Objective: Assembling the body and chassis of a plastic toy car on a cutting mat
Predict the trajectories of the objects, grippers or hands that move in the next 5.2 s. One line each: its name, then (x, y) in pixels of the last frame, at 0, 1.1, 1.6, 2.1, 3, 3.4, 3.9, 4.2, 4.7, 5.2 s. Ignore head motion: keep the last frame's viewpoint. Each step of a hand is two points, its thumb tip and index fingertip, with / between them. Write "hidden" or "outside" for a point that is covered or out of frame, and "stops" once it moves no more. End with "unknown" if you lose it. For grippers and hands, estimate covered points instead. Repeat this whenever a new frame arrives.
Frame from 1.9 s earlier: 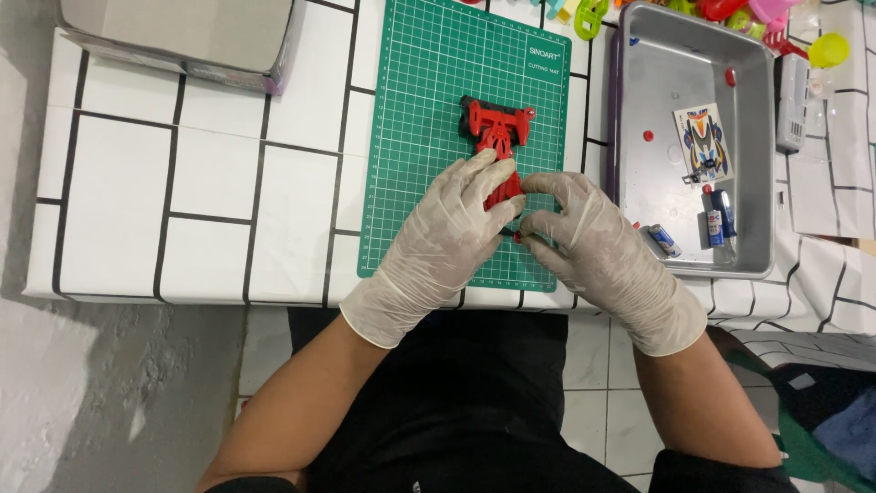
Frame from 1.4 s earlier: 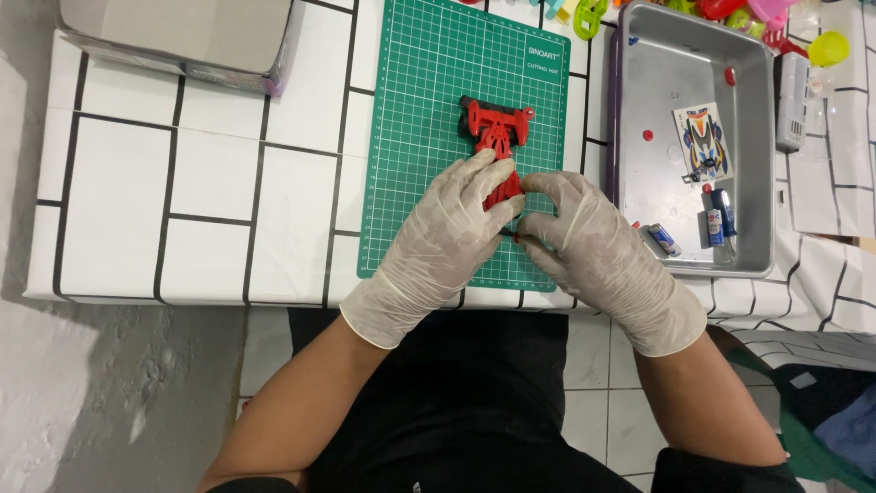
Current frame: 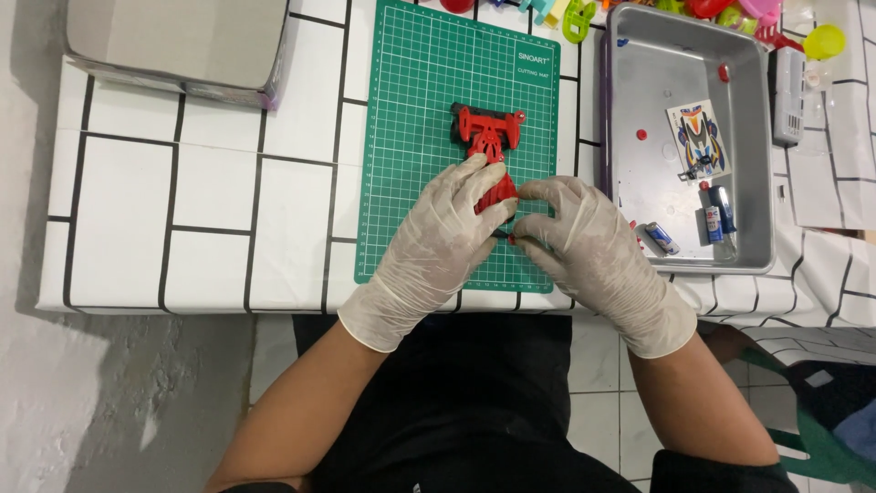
small red roller: (641, 134) (641, 134) (641, 134) (641, 134) (660, 123) (587, 106) (470, 96) (460, 100) (455, 108) (453, 111)
left hand: (495, 234)/(511, 202) (496, 236)/(516, 200) (579, 331)/(583, 301) (667, 477)/(682, 434) (512, 77)/(524, 79) (445, 99)/(449, 86) (450, 115)/(438, 102) (467, 140)/(441, 103) (469, 143)/(444, 103) (468, 146)/(444, 85)
right hand: (524, 239)/(518, 232) (519, 245)/(524, 235) (695, 226)/(693, 207) (704, 194)/(700, 174) (676, 130)/(659, 129) (586, 112)/(590, 86) (473, 107)/(462, 85) (465, 101)/(451, 85) (458, 104)/(444, 92) (456, 108)/(442, 97)

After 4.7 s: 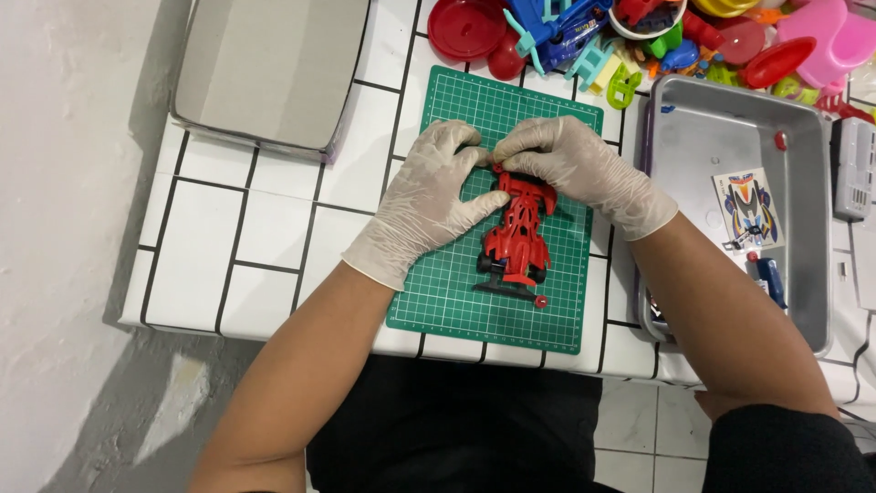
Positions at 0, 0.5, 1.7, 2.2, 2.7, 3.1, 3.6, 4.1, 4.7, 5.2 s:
colorful sticker sheet: (749, 210) (749, 210) (749, 210) (749, 210) (749, 210) (749, 210) (758, 211) (720, 205) (712, 204) (712, 204)
left hand: (508, 200)/(487, 161) (507, 202)/(488, 145) (509, 204)/(489, 144) (509, 204)/(487, 145) (517, 185)/(501, 150) (537, 216)/(518, 108) (529, 215)/(507, 105) (533, 204)/(512, 105) stops
right hand: (500, 165)/(487, 154) (498, 168)/(485, 157) (507, 166)/(492, 165) (553, 169)/(542, 164) (795, 274)/(794, 255) (794, 321)/(795, 289) (748, 272)/(763, 233) (742, 254)/(765, 212) (752, 259)/(750, 253) (754, 261)/(755, 262)

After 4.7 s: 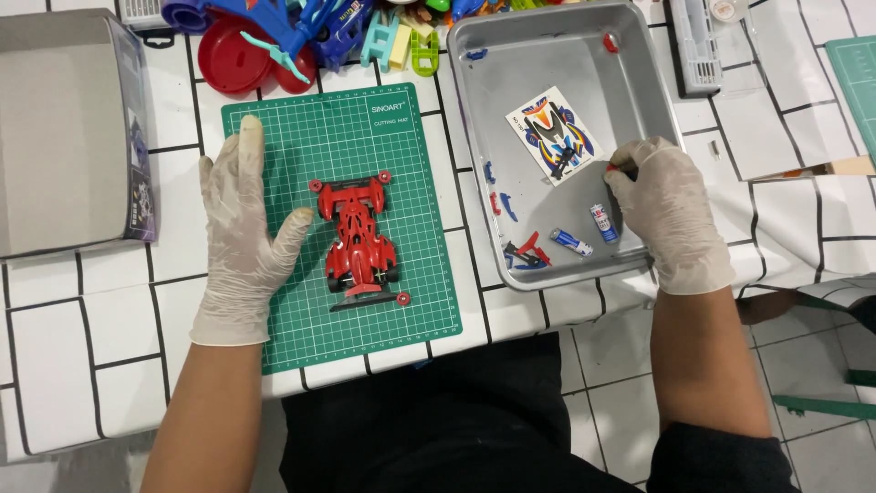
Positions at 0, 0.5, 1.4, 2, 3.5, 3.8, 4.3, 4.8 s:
tiny metal screw: hidden hidden hidden (493, 250) (348, 372) (349, 362) (351, 222) (308, 183)
left hand: (307, 214)/(252, 128) (309, 215)/(261, 130) (303, 218)/(257, 134) (337, 239)/(309, 176) (339, 359)/(334, 373) (337, 363)/(338, 360) (258, 236)/(234, 197) (339, 212)/(285, 164)
right hand: (614, 173)/(613, 167) (612, 176)/(614, 176) (510, 231)/(513, 230) (490, 260)/(499, 252) (349, 377)/(365, 368) (352, 361)/(364, 353) (354, 229)/(359, 223) (318, 188)/(304, 179)

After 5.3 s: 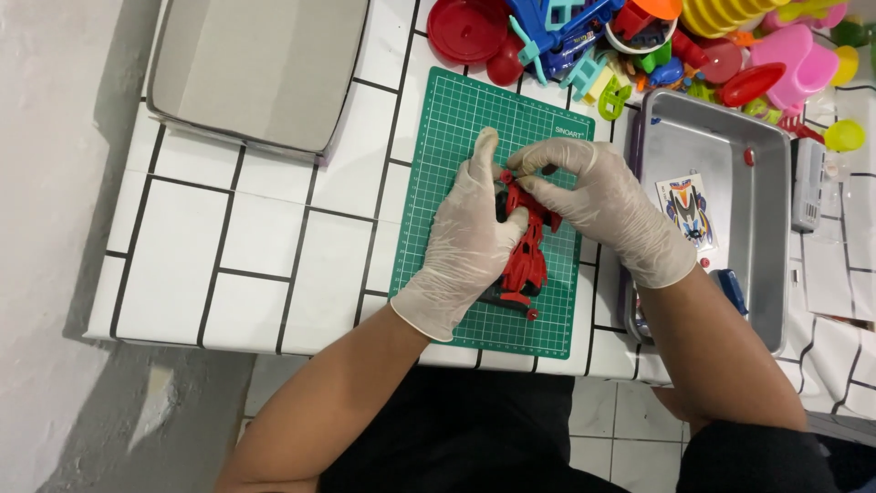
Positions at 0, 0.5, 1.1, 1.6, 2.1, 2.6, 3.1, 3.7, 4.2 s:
red plastic toy car: (524, 244) (526, 246) (531, 246) (538, 247) (542, 251) stops
small red roller: (506, 177) (514, 181) (522, 179) (538, 185) (543, 188) stops
tiny metal screw: (513, 173) (526, 178) (538, 186) (542, 187) hidden hidden hidden hidden hidden
left hand: (521, 210)/(492, 127) (543, 219)/(493, 120) (550, 222)/(506, 121) (563, 235)/(536, 136) (568, 238)/(544, 138) (563, 236)/(548, 147) (566, 234)/(550, 148) stops
right hand: (517, 182)/(514, 172) (527, 181)/(529, 177) (537, 190)/(542, 190) (539, 187)/(547, 189) (546, 191)/(550, 194) (551, 191)/(553, 193) (553, 197)/(558, 193) stops

